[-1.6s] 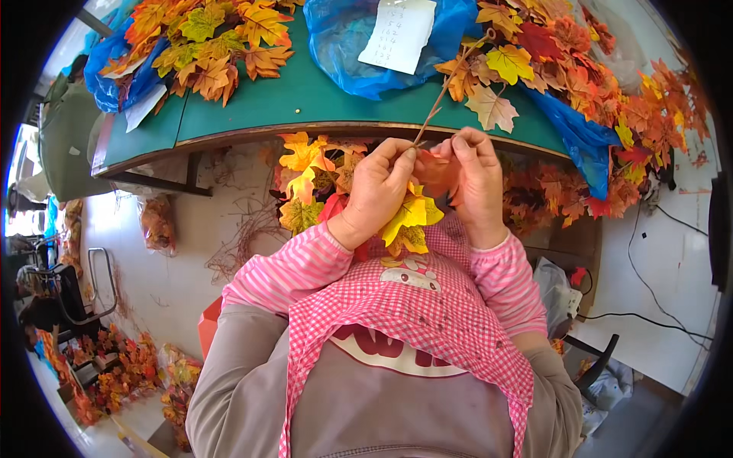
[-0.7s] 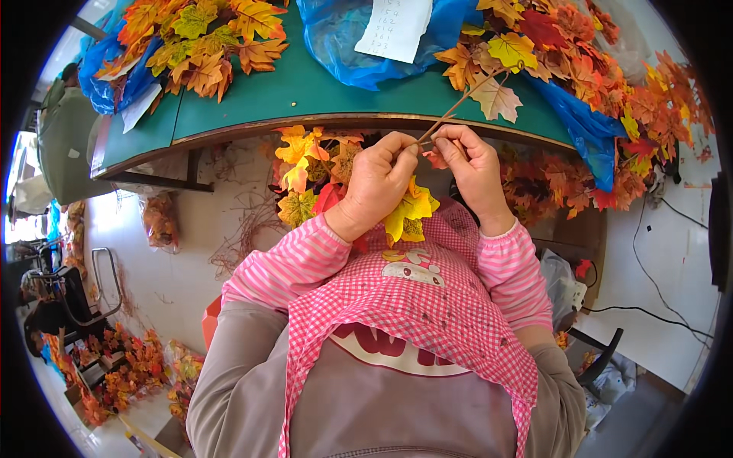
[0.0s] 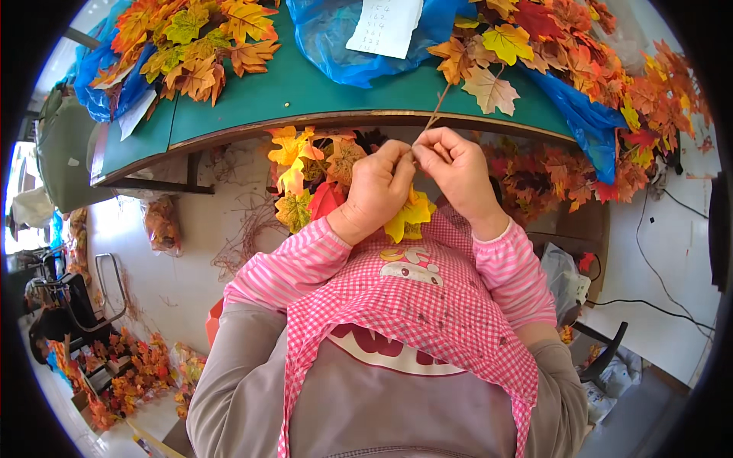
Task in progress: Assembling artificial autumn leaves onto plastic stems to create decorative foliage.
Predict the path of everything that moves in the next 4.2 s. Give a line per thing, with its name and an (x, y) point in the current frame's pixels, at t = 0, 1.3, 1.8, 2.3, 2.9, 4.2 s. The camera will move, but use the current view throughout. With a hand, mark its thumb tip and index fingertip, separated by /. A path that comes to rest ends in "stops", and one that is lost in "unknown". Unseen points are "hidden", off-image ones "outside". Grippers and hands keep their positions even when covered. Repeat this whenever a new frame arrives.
salmon-orange maple leaf: hidden (425, 182) (425, 184) (432, 170) (441, 153) (383, 126)
pale beige maple leaf: (491, 90) (491, 90) (491, 90) (491, 90) (488, 97) (442, 179)
left hand: (411, 157)/(411, 156) (409, 158)/(409, 156) (413, 162)/(413, 159) (425, 159)/(429, 148) (412, 147)/(413, 143) (416, 152)/(416, 148)
right hand: (419, 149)/(418, 147) (421, 154)/(415, 152) (424, 155)/(417, 155) (444, 153)/(435, 152) (501, 85)/(506, 87) (445, 149)/(441, 140)

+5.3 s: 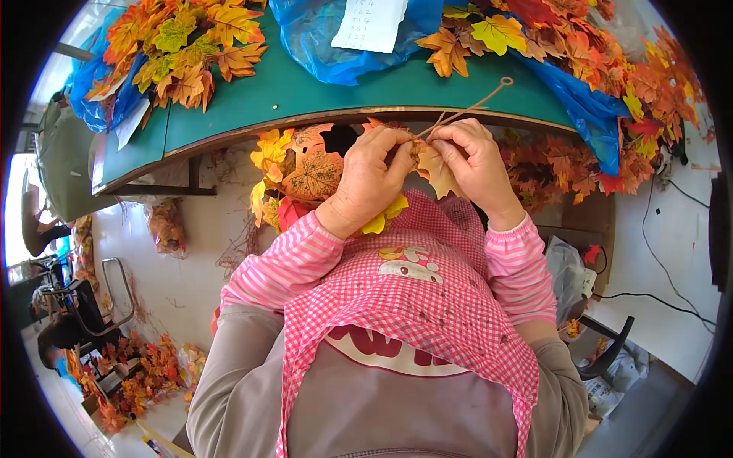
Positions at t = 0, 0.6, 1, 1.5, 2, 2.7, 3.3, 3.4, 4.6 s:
autumn leaf garland: (312, 177) (310, 178) (310, 178) (312, 175) (311, 177) (299, 185) stops
salmon-orange maple leaf: (373, 125) (375, 125) (379, 126) (387, 130) (389, 131) (392, 134) (386, 145) stops
pale beige maple leaf: (435, 171) (434, 172) (432, 176) (426, 178) (449, 174) (411, 203) (412, 208) (410, 207) (416, 205)
left hand: (408, 149)/(409, 143) (407, 151)/(408, 144) (408, 155)/(408, 147) (400, 155)/(405, 146) (429, 141)/(429, 128) (404, 150)/(406, 144) (409, 173)/(412, 168) stops
right hand: (437, 144)/(435, 137) (436, 145)/(435, 140) (429, 148)/(428, 143) (415, 146)/(417, 144) (453, 122)/(454, 120) (525, 94)/(522, 93) (583, 31)/(583, 33) (575, 35)/(579, 36) (573, 36)/(575, 36)

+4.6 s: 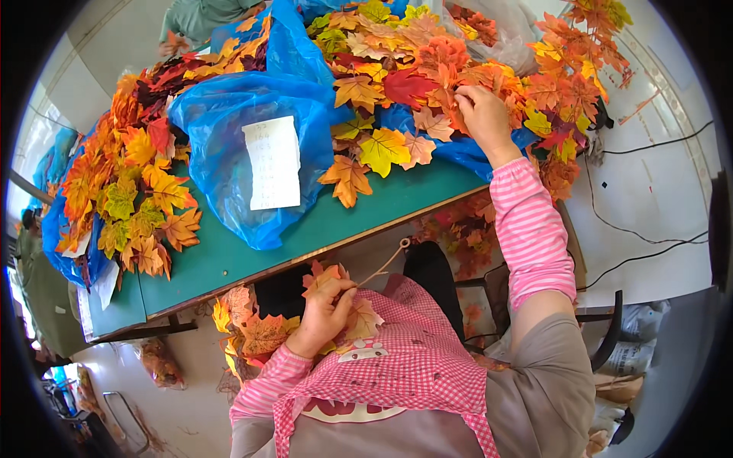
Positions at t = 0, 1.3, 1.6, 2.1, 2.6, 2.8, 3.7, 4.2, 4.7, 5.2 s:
autumn leaf garland: (263, 331) (245, 341) (247, 344) (247, 342) (245, 345) (247, 347) (253, 347) (307, 283) (346, 287) (282, 319)
salmon-orange maple leaf: (324, 276) (305, 268) (306, 273) (302, 274) (301, 275) (299, 278) (298, 284) hidden hidden hidden
pale beige maple leaf: (363, 319) (350, 308) (356, 315) (363, 315) (354, 331) (355, 332) (364, 327) (625, 192) hidden hidden
orange maple leaf: (456, 111) (378, 285) (380, 289) (375, 297) (370, 303) (363, 308) (375, 310) hidden hidden hidden
left hand: (353, 292)/(353, 286) (336, 280)/(338, 276) (340, 284)/(340, 279) (342, 284)/(340, 279) (341, 290)/(341, 286) (339, 288)/(338, 283) (340, 313)/(340, 298) (263, 321)/(286, 323) (248, 288)/(250, 284) (346, 361)/(331, 339)
right hand: (458, 95)/(460, 93) (359, 263)/(353, 260) (361, 266)/(356, 263) (353, 279)/(349, 274) (353, 282)/(350, 277) (350, 282)/(348, 276) (369, 268)/(356, 272) (632, 134)/(680, 170) (612, 218)/(591, 214) (366, 277)/(360, 258)

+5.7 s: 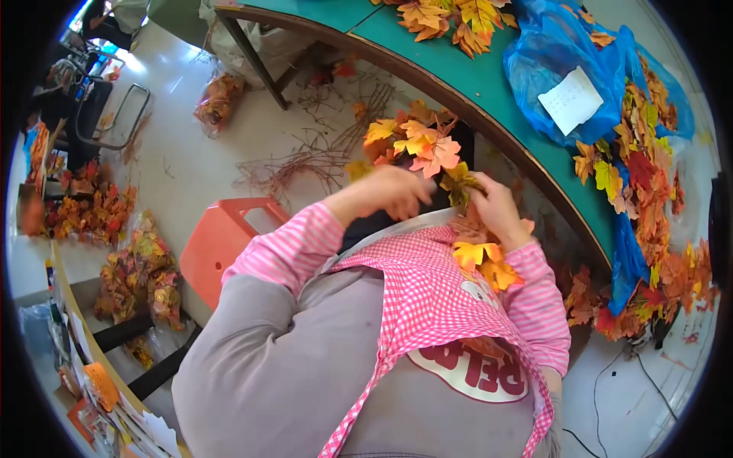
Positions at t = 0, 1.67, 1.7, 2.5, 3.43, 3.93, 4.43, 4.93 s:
autumn leaf garland: (447, 172) (529, 224) (537, 228) (678, 317) (693, 276) (690, 279) (657, 282) (595, 309)
left hand: (414, 177)/(419, 197) (618, 184)/(613, 188) (621, 192)/(614, 197) (598, 222)/(601, 221) (576, 221)/(583, 223) (576, 221)/(582, 220) (581, 216)/(587, 219) (511, 197)/(517, 198)
right hand: (467, 189)/(466, 173) (598, 226)/(612, 203) (594, 232)/(610, 207) unknown

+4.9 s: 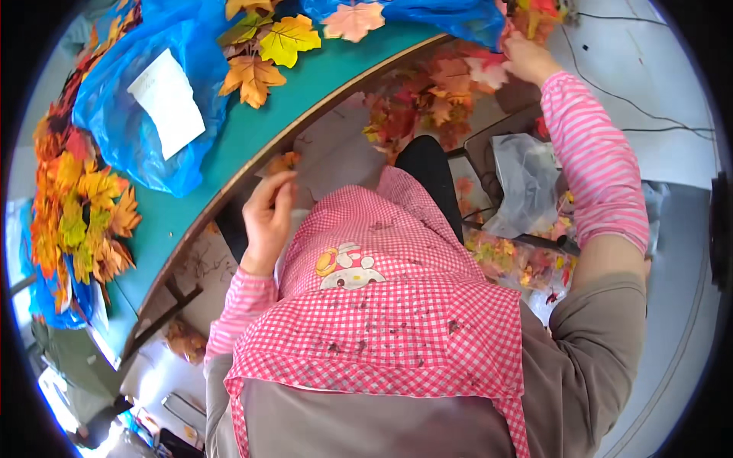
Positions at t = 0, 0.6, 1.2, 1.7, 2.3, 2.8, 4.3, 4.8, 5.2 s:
autumn leaf garland: (495, 57) (488, 53) (469, 83) hidden hidden hidden hidden hidden hidden
tangled bundle of brown stems: hidden hidden (259, 292) (259, 292) (259, 292) (259, 292) (278, 276) (281, 254) (266, 246)
left hand: (287, 186)/(291, 176) (250, 247)/(251, 239) (258, 300)/(260, 294) (313, 288)/(315, 283) (344, 288)/(346, 285) (275, 302)/(275, 307) (247, 359)/(231, 360) (252, 311)/(261, 303) (250, 357)/(256, 356)
right hand: (507, 64)/(509, 50) (457, 96)/(458, 89) (442, 98)/(448, 94) (184, 234)/(173, 236) (141, 286)/(124, 297) (142, 269)/(124, 282) (245, 326)/(247, 327) (243, 335)/(245, 337) (196, 178)/(203, 189)

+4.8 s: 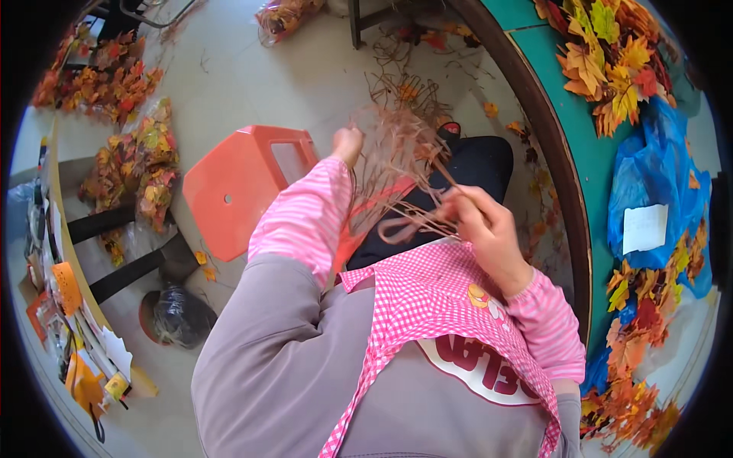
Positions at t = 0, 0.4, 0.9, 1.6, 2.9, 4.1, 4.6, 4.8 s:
tangled bundle of brown stems: (401, 166) (425, 160) (362, 83) (422, 94) (405, 123) stops
long bare brown stem: hidden hidden hidden hidden (546, 243) (505, 204) (417, 144) (413, 142)
left hand: (352, 124)/(358, 137) (280, 101)/(280, 109) (260, 32)/(269, 32) (433, 77)/(446, 74) (322, 92)/(309, 76) (250, 74)/(245, 72) (355, 92)/(358, 95) (364, 92)/(366, 92)
right hand: (462, 205)/(447, 198) (629, 291)/(619, 280) (520, 135)/(522, 113) (509, 89)/(488, 73) (647, 322)/(646, 304) (644, 374)/(652, 360) (480, 190)/(508, 150) (445, 183)/(417, 172)

